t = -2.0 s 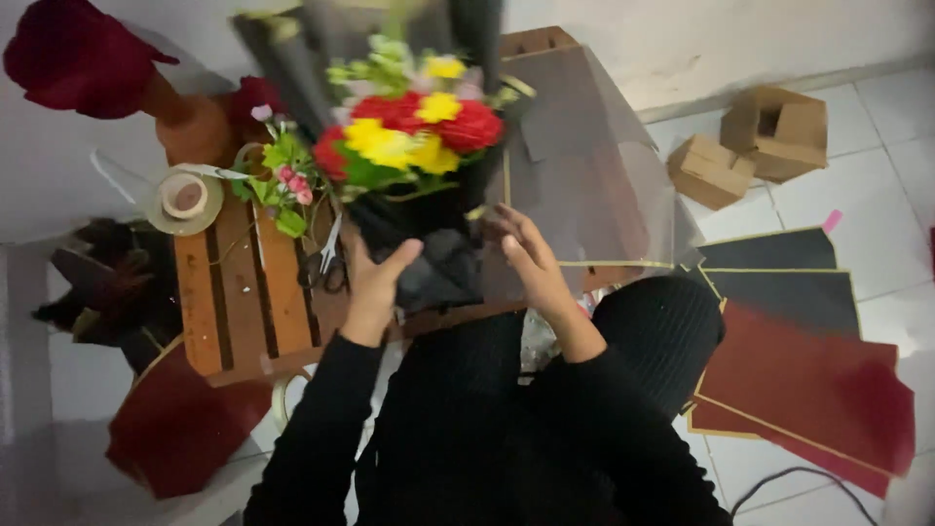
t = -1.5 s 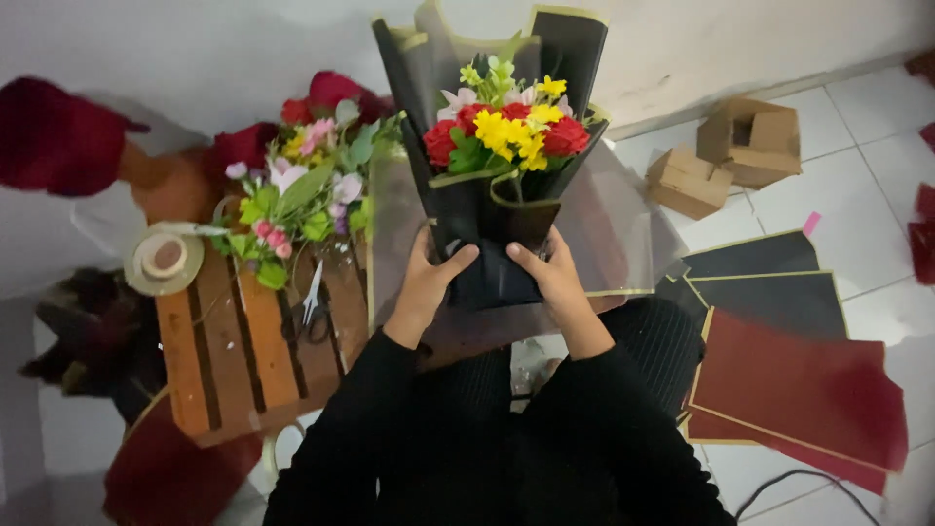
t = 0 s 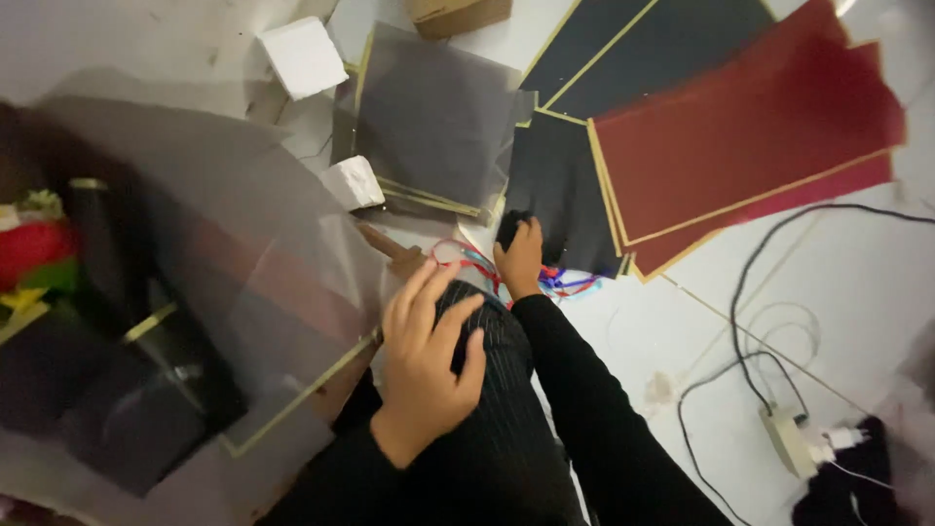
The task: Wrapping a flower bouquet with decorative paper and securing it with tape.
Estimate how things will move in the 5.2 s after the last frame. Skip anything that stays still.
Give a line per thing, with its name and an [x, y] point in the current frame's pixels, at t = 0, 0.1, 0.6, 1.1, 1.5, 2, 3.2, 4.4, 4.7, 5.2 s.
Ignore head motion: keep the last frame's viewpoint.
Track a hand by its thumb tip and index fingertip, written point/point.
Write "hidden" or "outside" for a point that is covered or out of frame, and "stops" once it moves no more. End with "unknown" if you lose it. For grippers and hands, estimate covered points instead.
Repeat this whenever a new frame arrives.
black gold-edged wrapping sheet: [560, 193] [560, 193] [552, 184] [545, 197] hidden outside outside outside outside outside
left hand: [473, 328]/[482, 300] [475, 316]/[483, 291] [482, 318]/[488, 297] [478, 334]/[489, 311] [359, 502]/[277, 418] outside outside outside outside outside
right hand: [499, 243]/[520, 220] [494, 232]/[531, 208] [525, 221]/[527, 220] [531, 222]/[540, 204] [252, 471]/[276, 420] [176, 472]/[149, 391] outside outside outside outside

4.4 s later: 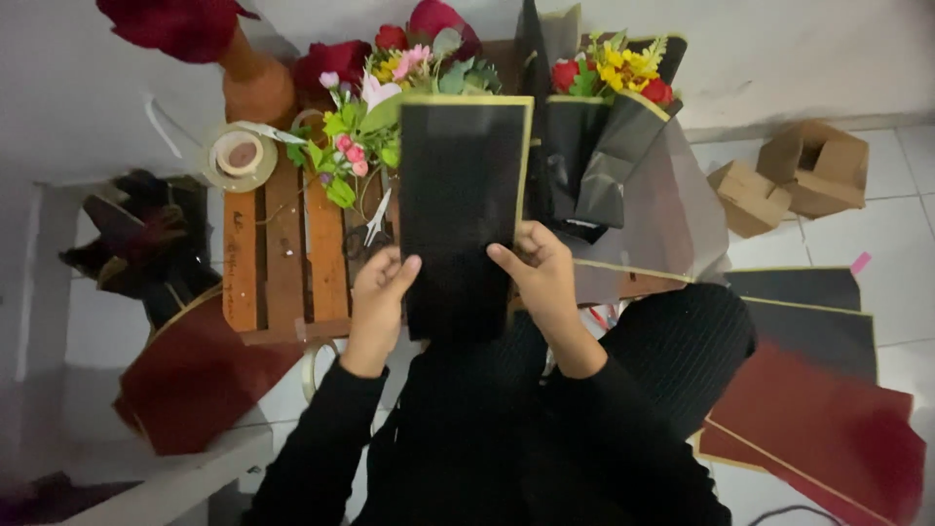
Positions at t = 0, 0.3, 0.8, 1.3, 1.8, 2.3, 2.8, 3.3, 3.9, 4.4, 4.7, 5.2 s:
black gold-edged wrapping sheet: [462, 216] [454, 216] [435, 223] [466, 251] [465, 313] [454, 269] [453, 259] [457, 259] [455, 260] [460, 257] [547, 255] [603, 173]
left hand: [419, 256]/[422, 254] [422, 268]/[416, 244] [389, 249]/[376, 232] [367, 292]/[331, 246] [369, 289]/[366, 298] [369, 298]/[344, 266] [369, 294]/[330, 242] [372, 293]/[370, 259] [387, 289]/[399, 272] [418, 281]/[433, 268] [456, 253]/[479, 245] [527, 174]/[562, 175]
right hand: [499, 248]/[505, 229] [500, 245]/[510, 239] [586, 251]/[555, 242] [555, 266]/[551, 253] [531, 291]/[525, 289] [546, 279]/[558, 301] [537, 257]/[552, 275] [534, 254]/[558, 235] [515, 281]/[500, 264] [505, 274]/[494, 261] [610, 283]/[575, 249] [645, 213]/[631, 185]

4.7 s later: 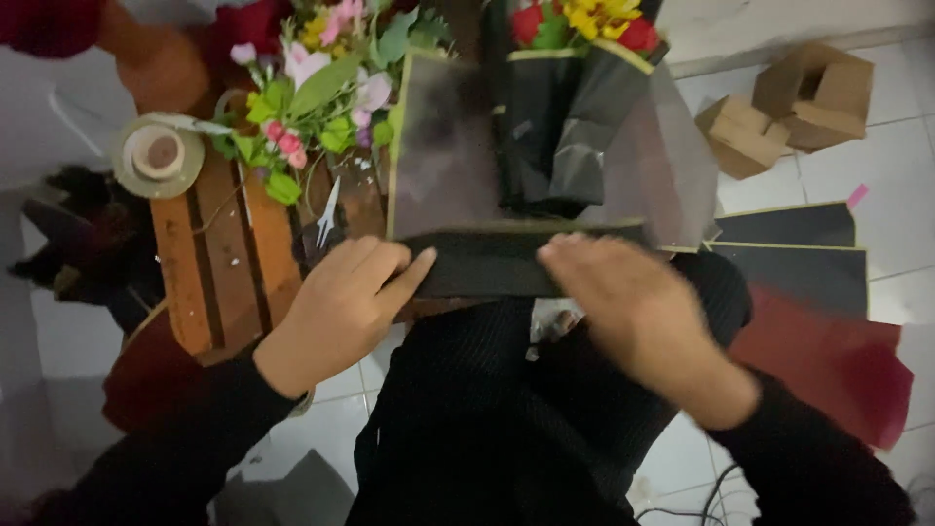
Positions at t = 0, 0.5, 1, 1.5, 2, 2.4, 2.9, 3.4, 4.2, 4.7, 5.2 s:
flower bouquet wrapped in black paper: [567, 85] [567, 85] [567, 85] [567, 85] [567, 85] [561, 73] [559, 61] [583, 15] [616, 29] [617, 37] [642, 31]
black gold-edged wrapping sheet: [511, 263] [575, 149] [555, 149] [553, 156] [554, 151] [548, 155] [548, 150] [565, 153] [576, 170] stops
left hand: [404, 272]/[431, 260] [485, 160]/[527, 157] [536, 206]/[599, 142] [571, 194]/[585, 141] [568, 191]/[569, 136] [540, 170]/[495, 120] [547, 170]/[500, 115] [566, 158]/[522, 90] [580, 166]/[540, 85] [549, 126]/[514, 83] [499, 118]/[512, 128]
right hand: [585, 286]/[544, 252] [626, 188]/[609, 159] [611, 210]/[582, 157] [604, 204]/[589, 152] [574, 167]/[606, 120] [569, 163]/[611, 129] [569, 160]/[607, 125] [591, 164]/[659, 93] [587, 134]/[642, 101] [588, 133]/[651, 103] [613, 135]/[662, 112]

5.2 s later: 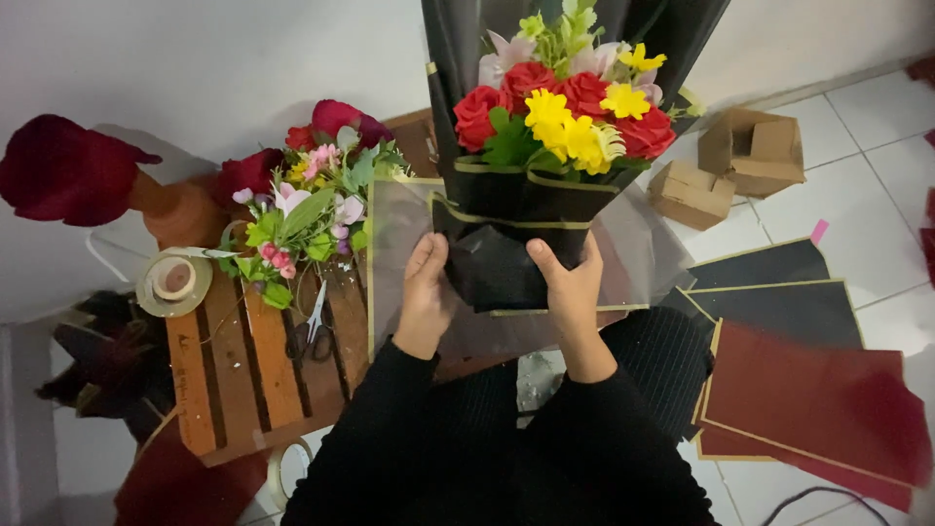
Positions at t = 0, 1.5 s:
left hand: [440, 229]/[455, 233] [473, 247]/[471, 218]
right hand: [527, 235]/[574, 207] [521, 246]/[549, 212]

